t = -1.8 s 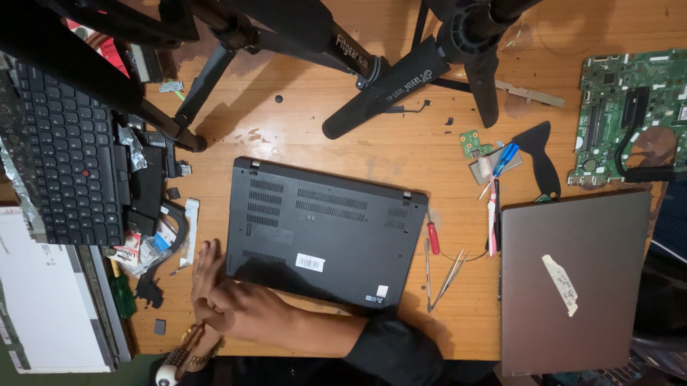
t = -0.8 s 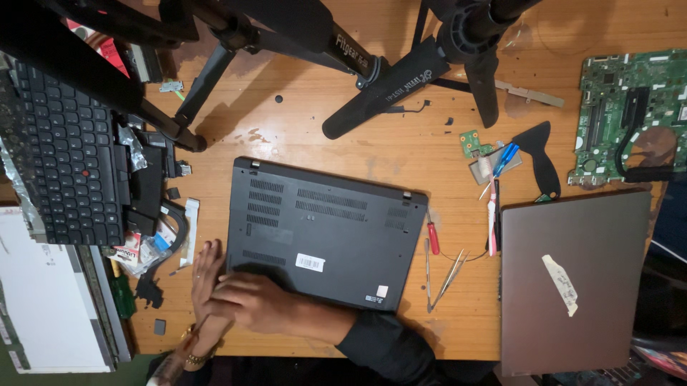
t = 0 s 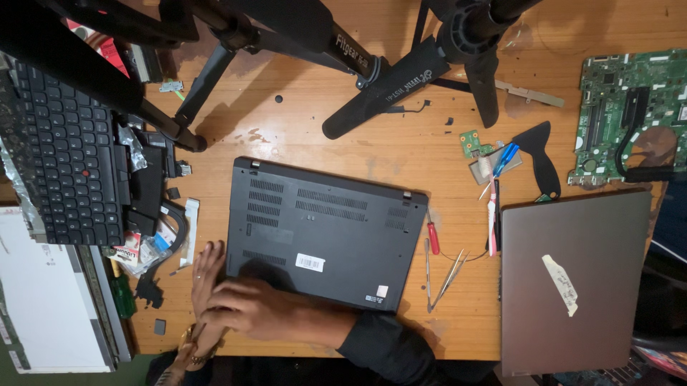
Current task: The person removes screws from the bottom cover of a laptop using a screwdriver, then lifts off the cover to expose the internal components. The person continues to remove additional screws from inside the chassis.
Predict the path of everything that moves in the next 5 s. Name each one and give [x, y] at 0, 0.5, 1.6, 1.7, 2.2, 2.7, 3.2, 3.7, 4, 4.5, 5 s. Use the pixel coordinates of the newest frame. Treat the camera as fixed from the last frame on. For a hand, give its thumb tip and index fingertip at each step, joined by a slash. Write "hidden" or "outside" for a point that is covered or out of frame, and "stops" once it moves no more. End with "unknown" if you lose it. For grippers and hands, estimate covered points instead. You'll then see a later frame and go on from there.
screwdriver with stars-and-stripes handle: [187, 350] [189, 345] [230, 305] [223, 316] [202, 286] [198, 315] [421, 222] [471, 219] stops
left hand: [217, 287]/[221, 253] [215, 287]/[222, 254] [238, 282]/[230, 265] [238, 281]/[230, 264] [246, 285]/[227, 262] [246, 286]/[235, 274] [236, 283]/[227, 262] [238, 282]/[228, 264] [240, 283]/[227, 263] [240, 286]/[222, 265] [212, 291]/[199, 280]
right hand: [210, 321]/[206, 321] [207, 321]/[204, 318] [229, 292]/[238, 288] [227, 283]/[233, 278] [217, 265]/[223, 259] [235, 279]/[235, 270] [440, 255]/[440, 250] [406, 279]/[428, 257] [417, 291]/[412, 265] [420, 314]/[404, 280] [436, 310]/[429, 265]

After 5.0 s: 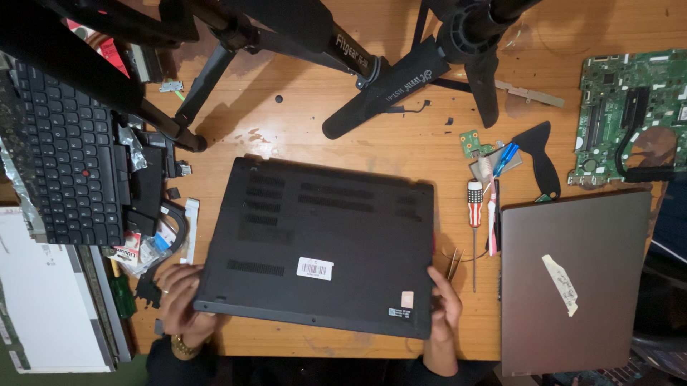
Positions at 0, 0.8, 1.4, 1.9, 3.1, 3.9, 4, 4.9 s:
black laptop bottom cover: [324, 244] [325, 237] [319, 239] [320, 288] [447, 252] [536, 259] stops
black laptop: [324, 242] hidden hidden [331, 191] [331, 191] [327, 232] [327, 232] [312, 246]
left hand: [213, 290]/[200, 280] [241, 210]/[238, 185] [225, 202]/[226, 189] [241, 230]/[235, 226] [280, 227]/[266, 191] [281, 210]/[265, 172] [277, 208]/[262, 172] [230, 182]/[233, 183]
right hand: [436, 310]/[429, 266] [422, 281]/[433, 259] [420, 240]/[430, 217] [433, 269]/[437, 267] [502, 342]/[515, 326] [447, 333]/[455, 319] [417, 320]/[430, 305] [355, 326]/[373, 306]

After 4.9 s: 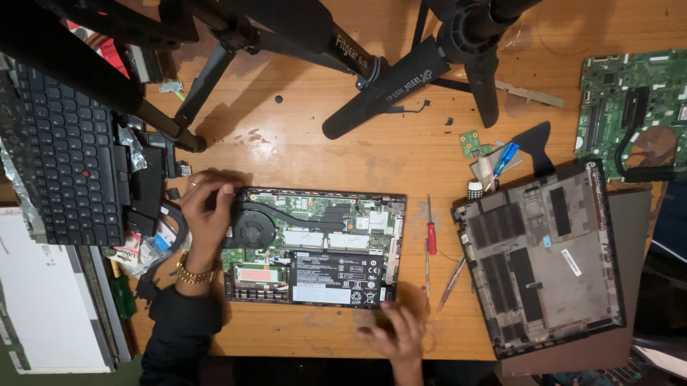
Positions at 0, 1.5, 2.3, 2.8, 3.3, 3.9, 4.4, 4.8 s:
screwdriver with stars-and-stripes handle: [474, 192] [474, 192] [474, 192] [474, 192] [474, 192] [474, 192] [467, 222] [417, 246]
left hand: [230, 183]/[233, 184] [274, 264]/[285, 254] [266, 263]/[286, 250] [293, 271]/[307, 262] [350, 305]/[365, 262] [350, 303]/[364, 263] unknown
right hand: [356, 327]/[374, 307] [391, 347]/[396, 330] [392, 333]/[395, 328] [413, 318]/[412, 317] [437, 299]/[444, 299] [452, 287]/[464, 275] [448, 283]/[457, 278] [423, 329]/[415, 303]

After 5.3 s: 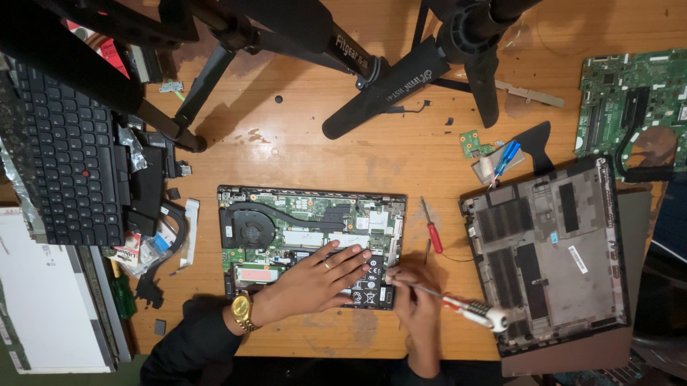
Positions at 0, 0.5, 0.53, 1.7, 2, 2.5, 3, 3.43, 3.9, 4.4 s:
screwdriver with stars-and-stripes handle: [455, 305] [442, 328] [441, 326] [427, 336] [408, 345] [398, 338] [398, 335] stops
left hand: [351, 303]/[364, 266] [351, 303]/[364, 266] [351, 303]/[364, 266] [351, 303]/[365, 267] [354, 307]/[365, 272] [387, 315]/[394, 310] [386, 309]/[393, 303] [385, 311]/[392, 304] [392, 311]/[398, 300] [385, 311]/[393, 300]
right hand: [400, 277]/[396, 274] [394, 277]/[392, 277] [393, 276]/[391, 276] [393, 282]/[387, 280] [388, 286]/[381, 276] [378, 289]/[383, 278] [387, 288]/[391, 279] stops

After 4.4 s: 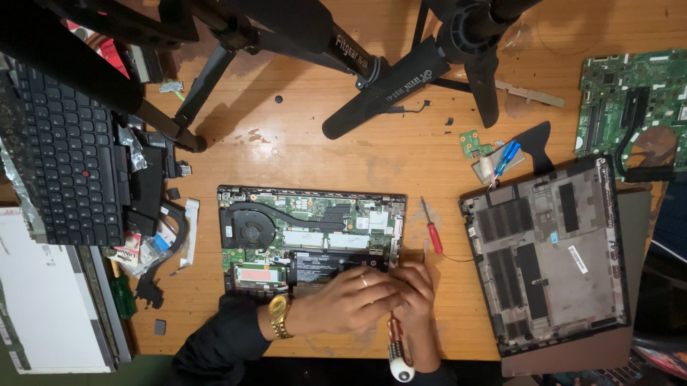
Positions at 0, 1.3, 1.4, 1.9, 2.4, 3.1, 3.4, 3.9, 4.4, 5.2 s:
screwdriver with stars-and-stripes handle: [395, 332] [404, 339] [408, 333] [407, 339] [409, 336] [399, 334] [401, 335] [399, 335] [399, 336] [406, 332]

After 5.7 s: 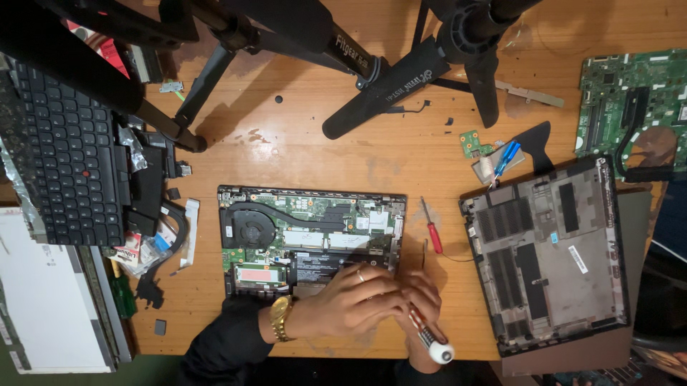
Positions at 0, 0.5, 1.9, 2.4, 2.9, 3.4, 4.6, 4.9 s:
screwdriver with stars-and-stripes handle: [419, 323] [497, 345] [343, 315] [325, 314] [329, 309] [319, 324] [311, 325] [319, 320]
left hand: [392, 310]/[396, 302] [315, 281]/[311, 276] [273, 258]/[271, 248] [276, 274]/[272, 257] [319, 299]/[329, 288] [324, 317]/[334, 309] [324, 320]/[333, 379] [319, 341]/[328, 370]
right hand: [393, 289]/[394, 285] [438, 309]/[442, 304] [326, 263]/[331, 273] [317, 268]/[326, 275] [321, 273]/[327, 270] [312, 279]/[323, 275] [307, 280]/[313, 276] [312, 280]/[319, 276]

